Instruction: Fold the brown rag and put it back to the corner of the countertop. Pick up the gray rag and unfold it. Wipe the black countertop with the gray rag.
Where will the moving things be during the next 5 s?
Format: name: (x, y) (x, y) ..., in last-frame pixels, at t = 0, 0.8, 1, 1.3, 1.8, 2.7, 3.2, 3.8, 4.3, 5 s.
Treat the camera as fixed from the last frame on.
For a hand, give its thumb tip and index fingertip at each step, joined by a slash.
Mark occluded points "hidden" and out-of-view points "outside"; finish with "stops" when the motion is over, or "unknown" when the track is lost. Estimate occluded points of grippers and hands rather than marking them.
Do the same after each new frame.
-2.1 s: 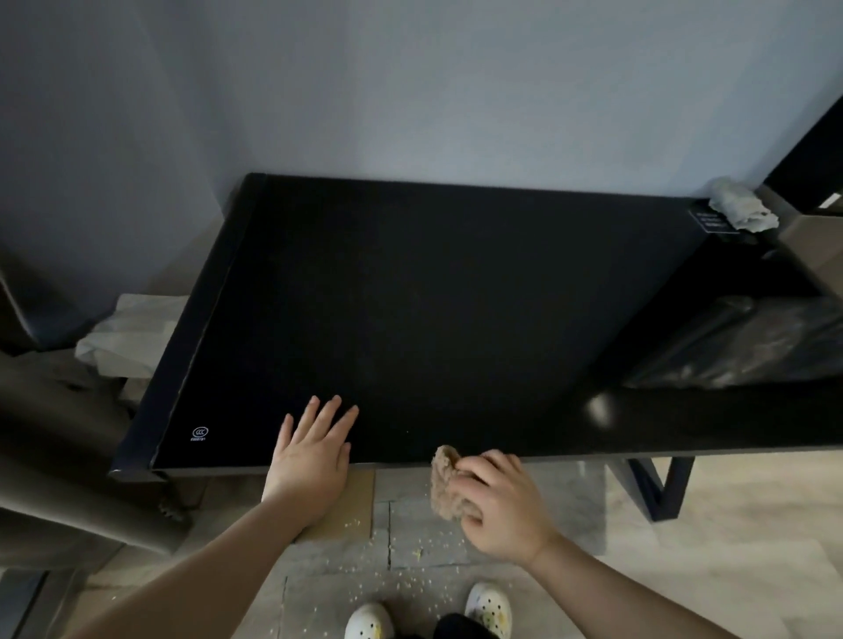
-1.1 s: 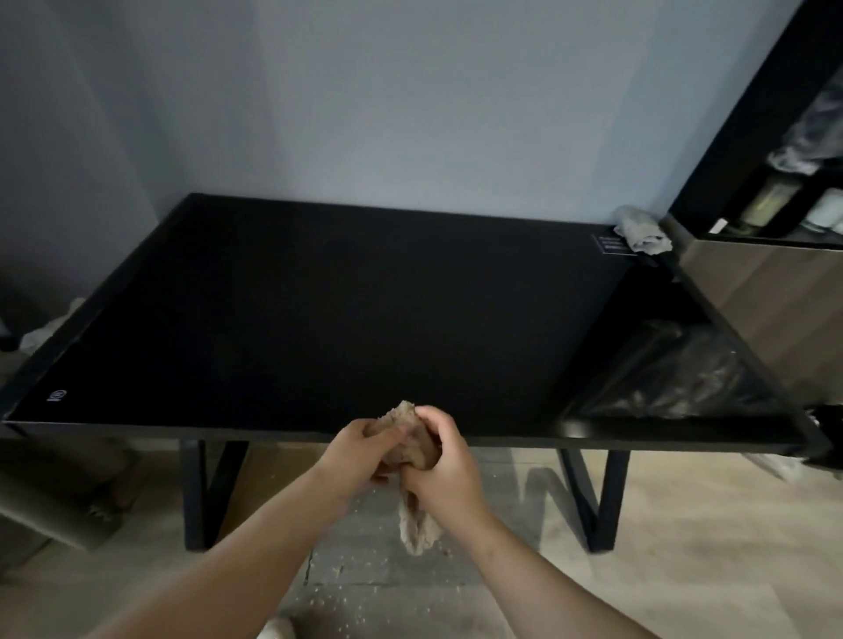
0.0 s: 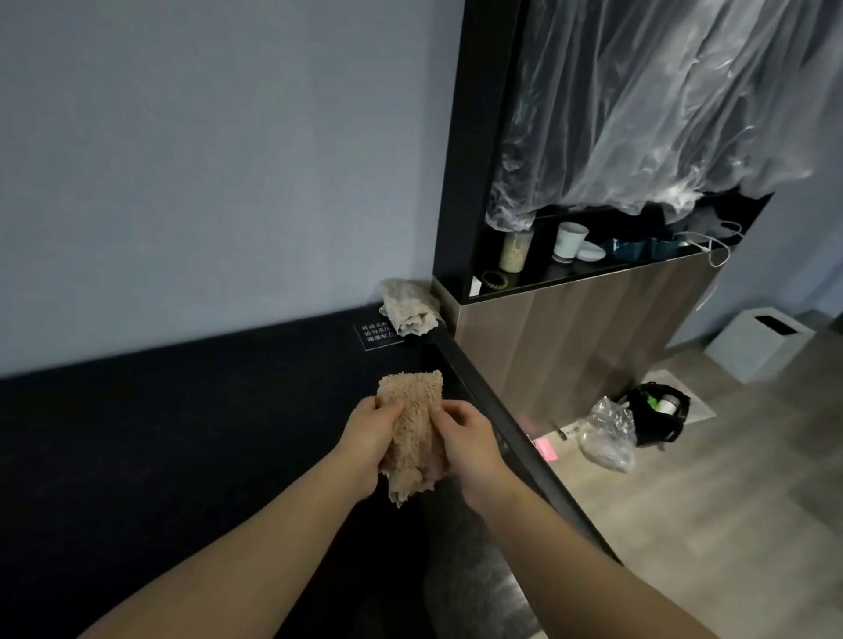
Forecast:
brown rag: (412, 432) (392, 326) (388, 327) (401, 308) (404, 311) (411, 315) stops
gray rag: (410, 308) (413, 296) (411, 303) (429, 273) (413, 292) (401, 372) (422, 404) (413, 445) (416, 428) (408, 404)
left hand: (400, 397)/(403, 399) (381, 300)/(374, 314) (379, 303)/(372, 315) (395, 280)/(380, 290) (402, 260)/(401, 262) (392, 322)/(399, 324) (398, 341)/(377, 356) (409, 431)/(395, 416) (349, 402)/(324, 386) (333, 428)/(315, 397)
right hand: (432, 401)/(425, 404) (420, 301)/(405, 301) (417, 315)/(406, 321) (436, 270)/(431, 265) (423, 261)/(421, 252) (411, 349)/(401, 315) (430, 352)/(437, 347) (419, 446)/(412, 440) (390, 390)/(404, 371) (395, 393)/(388, 372)

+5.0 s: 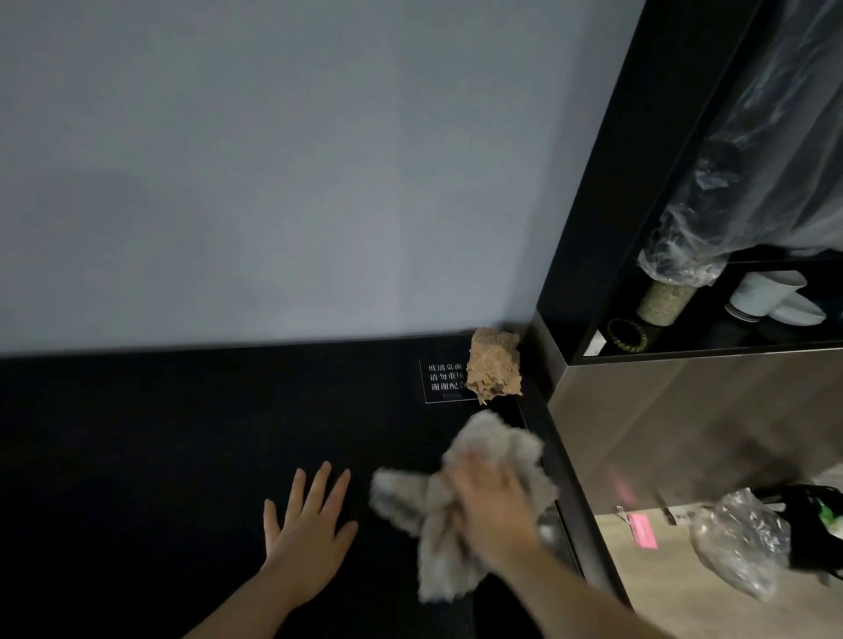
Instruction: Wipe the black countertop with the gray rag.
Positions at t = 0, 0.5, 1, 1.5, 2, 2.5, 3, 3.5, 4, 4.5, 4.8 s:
gray rag: (464, 498) (489, 457) (480, 459) (567, 521) (550, 505) (467, 472) (319, 433) (310, 391) (339, 381) (382, 363) (256, 414)
left hand: (356, 517)/(346, 461) (361, 519)/(348, 461) (361, 519)/(349, 460) (357, 520)/(345, 465) (356, 521)/(345, 467) (284, 463)/(277, 423) (244, 445)/(228, 408) (245, 449)/(233, 425) (238, 446)/(228, 412) (216, 437)/(228, 411) (155, 424)/(148, 393)
right hand: (446, 490)/(444, 453) (458, 445)/(488, 416) (463, 455)/(462, 421) (536, 528)/(559, 529) (520, 497)/(526, 464) (422, 459)/(429, 439) (288, 459)/(280, 436) (288, 410)/(277, 398) (325, 394)/(321, 377) (370, 368)/(376, 355) (228, 440)/(219, 417)

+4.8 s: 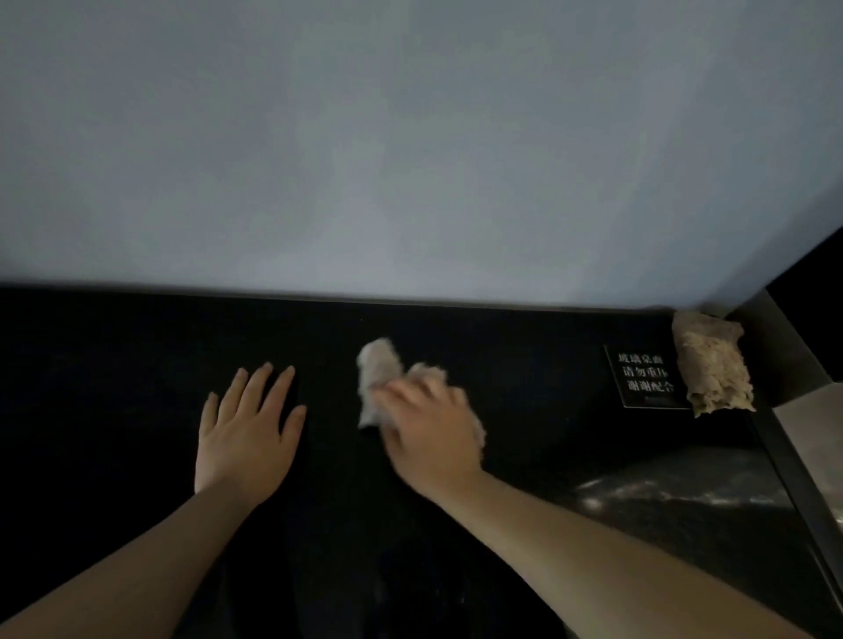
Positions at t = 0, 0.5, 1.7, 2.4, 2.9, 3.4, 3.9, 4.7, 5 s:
gray rag: (415, 398) (336, 367) (663, 457) (478, 425) (466, 446) (456, 521) outside outside outside
left hand: (298, 398)/(284, 355) (288, 401)/(273, 353) (341, 449)/(329, 397) (316, 463)/(324, 413) (308, 489)/(312, 439) (287, 595)/(275, 524) outside outside outside
right hand: (383, 426)/(371, 397) (312, 386)/(302, 367) (651, 456)/(673, 438) (444, 426)/(435, 381) (420, 467)/(410, 418) (426, 550)/(404, 495) outside outside outside

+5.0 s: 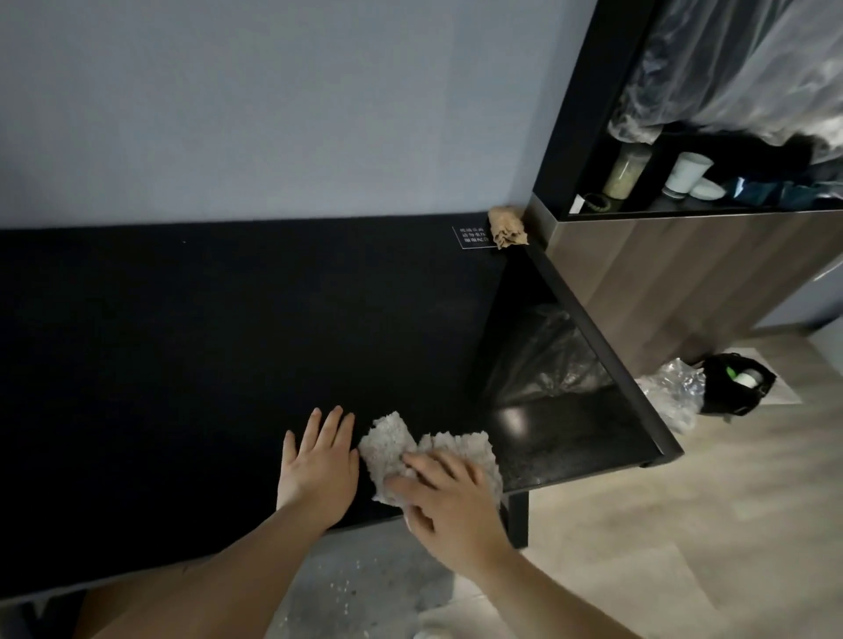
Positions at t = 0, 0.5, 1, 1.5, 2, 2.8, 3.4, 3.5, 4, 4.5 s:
gray rag: (429, 465) (506, 433) (500, 414) (459, 388) (430, 341) (468, 292) (481, 318) (495, 311) (450, 340) (443, 343)
left hand: (356, 440)/(347, 402) (384, 414)/(354, 388) (401, 391)/(369, 371) (404, 383)/(370, 354) (408, 381)/(371, 352) (411, 380)/(371, 357) (393, 375)/(374, 353) (388, 373)/(373, 349) (291, 383)/(279, 346) (283, 373)/(278, 341)
right hand: (407, 510)/(385, 488) (482, 457)/(472, 445) (492, 438)/(480, 417) (453, 405)/(444, 398) (404, 353)/(393, 339) (470, 290)/(468, 274) (484, 321)/(485, 308) (491, 315)/(507, 304) (448, 341)/(462, 325) (437, 342)/(451, 327)

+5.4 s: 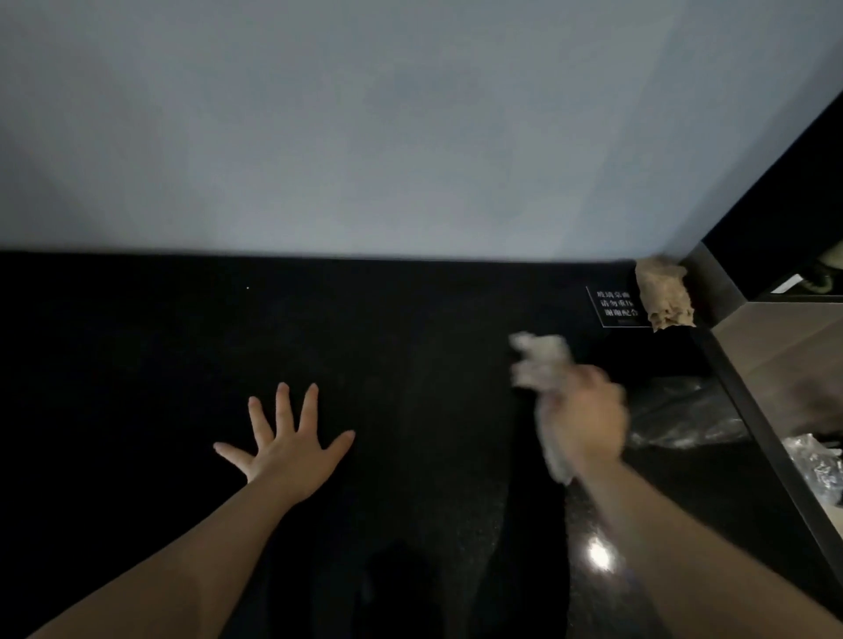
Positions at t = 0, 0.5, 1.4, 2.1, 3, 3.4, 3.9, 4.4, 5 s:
gray rag: (549, 393) (465, 381) (391, 313) (146, 322) (363, 303) (266, 366) (291, 420) (366, 408) (351, 374)
left hand: (352, 427)/(310, 379) (347, 427)/(312, 376) (225, 375)/(205, 335) (131, 361)/(109, 321) (123, 362)/(105, 324) (207, 392)/(201, 350) (242, 422)/(234, 374) stops
right hand: (554, 390)/(560, 375) (476, 375)/(466, 353) (370, 343)/(374, 305) (148, 361)/(135, 337) (367, 317)/(383, 293) (279, 380)/(280, 366) (298, 408)/(293, 398) (376, 385)/(378, 369) (417, 326)/(424, 291)

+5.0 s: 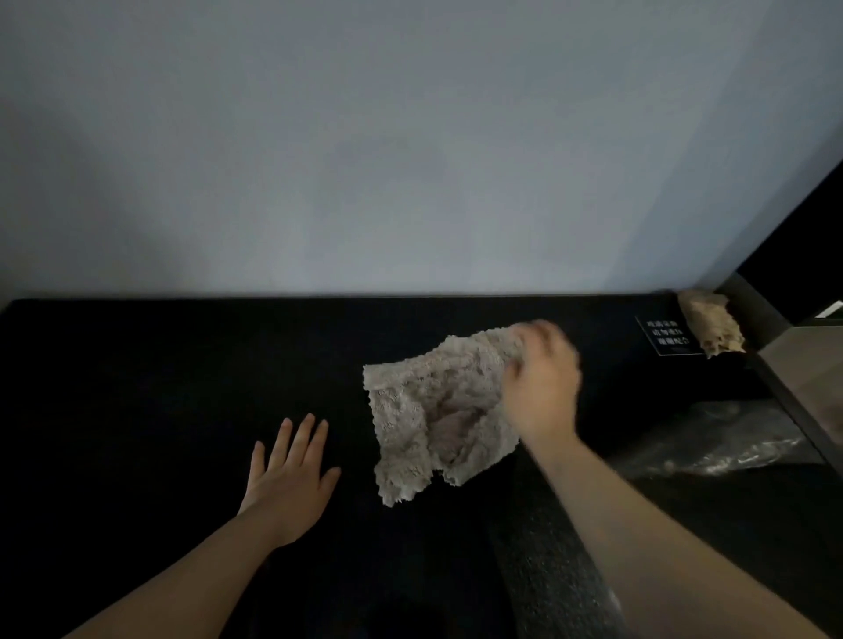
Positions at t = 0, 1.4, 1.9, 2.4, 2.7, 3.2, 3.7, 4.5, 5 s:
gray rag: (445, 408) (448, 387) (463, 413) (398, 405) (318, 424) (217, 420) (134, 399) (230, 359) (79, 349)
left hand: (338, 460)/(319, 413) (345, 452)/(318, 409) (277, 452)/(252, 407) (154, 458)/(145, 410) (112, 465)/(106, 416) (65, 436)/(57, 393) outside outside/(1, 411) outside
right hand: (509, 360)/(512, 326) (435, 403)/(417, 381) (416, 423)/(428, 383) (339, 393)/(366, 370) (312, 411)/(323, 384) (209, 401)/(224, 383) (73, 427)/(105, 407) (200, 340)/(232, 325) (28, 334)/(67, 314)

